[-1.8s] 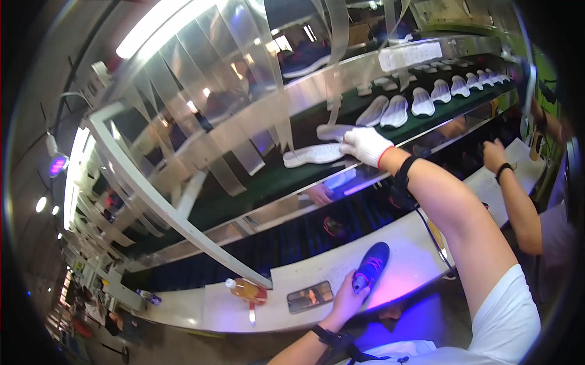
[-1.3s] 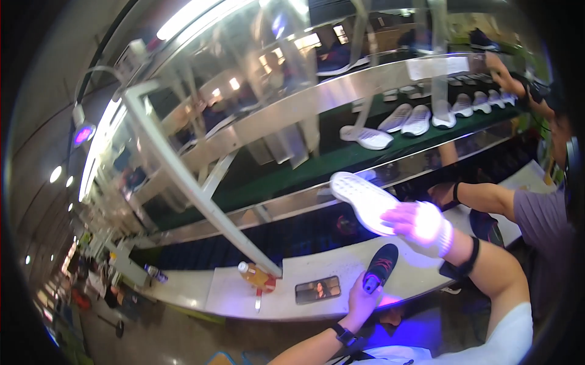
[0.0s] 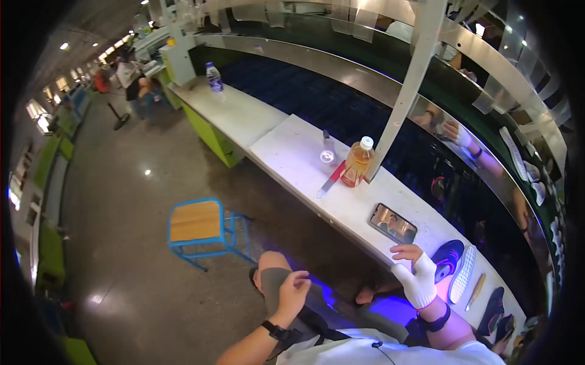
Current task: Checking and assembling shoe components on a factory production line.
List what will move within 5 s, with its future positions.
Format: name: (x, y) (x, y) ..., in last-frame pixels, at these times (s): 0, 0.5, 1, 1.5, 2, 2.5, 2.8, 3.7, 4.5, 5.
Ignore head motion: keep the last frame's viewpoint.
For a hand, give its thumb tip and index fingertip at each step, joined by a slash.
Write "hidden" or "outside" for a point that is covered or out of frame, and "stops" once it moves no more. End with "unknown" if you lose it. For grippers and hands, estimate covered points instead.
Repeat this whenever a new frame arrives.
navy shoe upper with pink laces: (446, 259) (446, 259) (446, 259) (441, 255) (442, 258) (444, 258) (438, 260) (439, 258) (449, 257) (468, 269)
white shoe sole with dark tread: (463, 274) (463, 274) (467, 275) (459, 273) (460, 272) (452, 276) (452, 277) (451, 275) (484, 302) (483, 303)
left hand: (308, 282)/(306, 274) (309, 280)/(308, 274) (414, 275)/(418, 253) (428, 275)/(430, 247) (431, 277)/(432, 248) (432, 278)/(432, 251) (426, 279)/(425, 250) (430, 278)/(425, 252) (434, 267)/(441, 247) (464, 274)/(467, 255)
right hand: (394, 269)/(398, 260) (358, 266)/(362, 259) (438, 297)/(455, 282) (435, 298)/(447, 288) (442, 295)/(446, 290) (429, 303)/(439, 298) (433, 304)/(441, 300) (431, 307)/(438, 302) (484, 306)/(488, 301) (482, 309)/(483, 302)

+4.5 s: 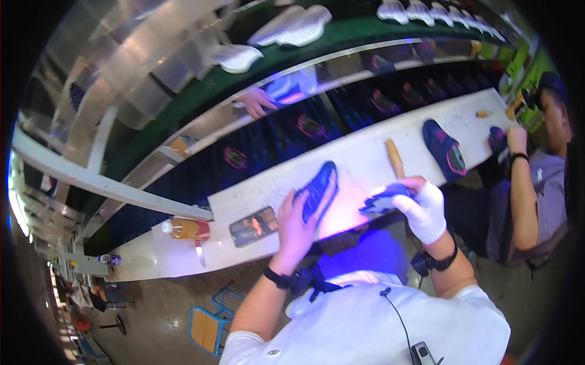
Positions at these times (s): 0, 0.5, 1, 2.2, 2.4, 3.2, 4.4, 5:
navy shoe upper with pink laces: (317, 192) (329, 198) (322, 221) (315, 234) (308, 236) (287, 250) (332, 229) (364, 215)
white shoe sole with dark tread: (387, 199) (386, 202) (334, 238) (323, 255) (309, 256) (288, 265) (330, 255) (372, 222)
left hand: (316, 213)/(303, 193) (332, 205)/(319, 184) (319, 242)/(313, 238) (317, 271)/(309, 248) (280, 261)/(284, 252) (283, 282)/(270, 255) (356, 265)/(336, 254) (367, 240)/(361, 227)
right hand: (395, 199)/(396, 187) (392, 208)/(390, 196) (344, 247)/(353, 230) (319, 278)/(336, 257) (319, 269)/(330, 251) (306, 266)/(315, 249) (345, 279)/(341, 239) (398, 232)/(394, 214)

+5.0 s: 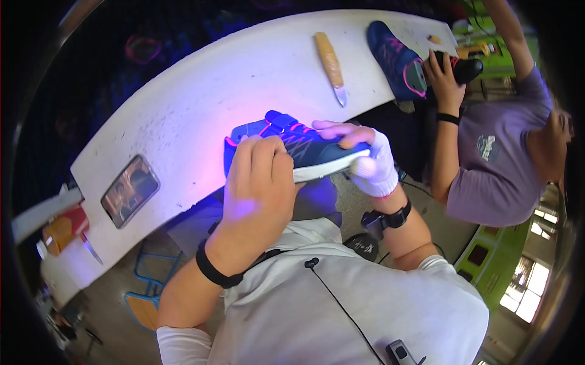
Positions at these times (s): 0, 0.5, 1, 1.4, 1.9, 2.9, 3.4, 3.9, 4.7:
navy shoe upper with pink laces: (292, 146) (237, 150) (174, 164) (190, 134) (292, 197) hidden hidden hidden hidden
white shoe sole with dark tread: (320, 168) (260, 151) (228, 113) (216, 109) (316, 191) hidden hidden hidden hidden
navy shoe upper with pink laces: (57, 128) (57, 128) (57, 128) (57, 128) (57, 128) (57, 128) (54, 145) (78, 124) (230, 96)
left hand: (297, 181)/(290, 167) (239, 206)/(210, 121) (198, 186)/(164, 150) (223, 147)/(171, 130) (274, 216)/(268, 168) unknown
right hand: (353, 175)/(342, 145) (312, 113)/(290, 119) (241, 34)/(225, 57) (165, 86)/(160, 85) (320, 230)/(271, 153) unknown

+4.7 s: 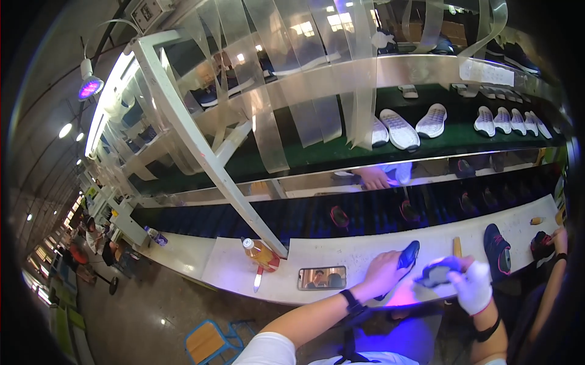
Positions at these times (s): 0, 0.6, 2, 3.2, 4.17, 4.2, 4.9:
navy shoe upper with pink laces: (402, 263) (402, 269) (387, 304) (341, 312) (407, 299) (407, 300) (425, 300)
white shoe sole with dark tread: (439, 273) (439, 283) (396, 316) (348, 317) (410, 319) (410, 319) (436, 307)
left hand: (403, 269)/(400, 253) (406, 276)/(400, 256) (388, 327)/(373, 308) (346, 321)/(336, 288) (407, 324)/(394, 311) (408, 324)/(395, 311) (417, 316)/(420, 299)
right hand: (450, 275)/(454, 267) (450, 284)/(454, 281) (394, 321)/(413, 306) (358, 313)/(369, 306) (400, 329)/(411, 297) (400, 329)/(412, 297) (455, 302)/(456, 288)

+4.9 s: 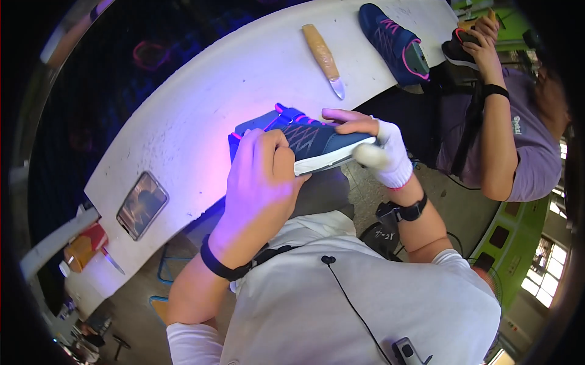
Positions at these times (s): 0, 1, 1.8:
navy shoe upper with pink laces: (297, 139) (175, 186) (293, 188)
white shoe sole with dark tread: (327, 160) (204, 130) (313, 164)
left hand: (301, 180)/(290, 161) (196, 197)/(163, 168) (300, 216)/(265, 162)
right hand: (364, 151)/(353, 121) (191, 58)/(178, 81) (317, 192)/(253, 145)

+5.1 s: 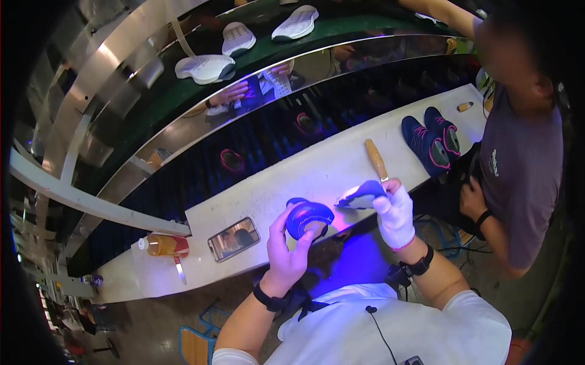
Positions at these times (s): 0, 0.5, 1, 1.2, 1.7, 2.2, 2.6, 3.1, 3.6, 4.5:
navy shoe upper with pink laces: (308, 219) (316, 221) (319, 236) (317, 238) (300, 244) (288, 255) (279, 256) (328, 228) (313, 227) (348, 224)
white shoe sole with dark tread: (362, 195) (332, 241) (336, 263) (332, 267) (305, 268) (296, 281) (292, 274) (321, 249) (337, 249) (366, 247)
left hand: (310, 235)/(292, 211) (317, 246)/(309, 242) (339, 278)/(311, 268) (327, 280)/(300, 270) (281, 267)/(280, 255) (294, 291)/(284, 274) (289, 281)/(256, 252) (325, 263)/(308, 232) (308, 251)/(295, 237) (364, 255)/(344, 243)
right hand: (373, 203)/(377, 191) (341, 241)/(346, 228) (338, 270)/(351, 254) (333, 278)/(346, 260) (317, 269)/(326, 252) (309, 275)/(317, 252) (297, 267)/(300, 258) (325, 271)/(322, 232) (306, 273)/(312, 242) (375, 248)/(381, 229)

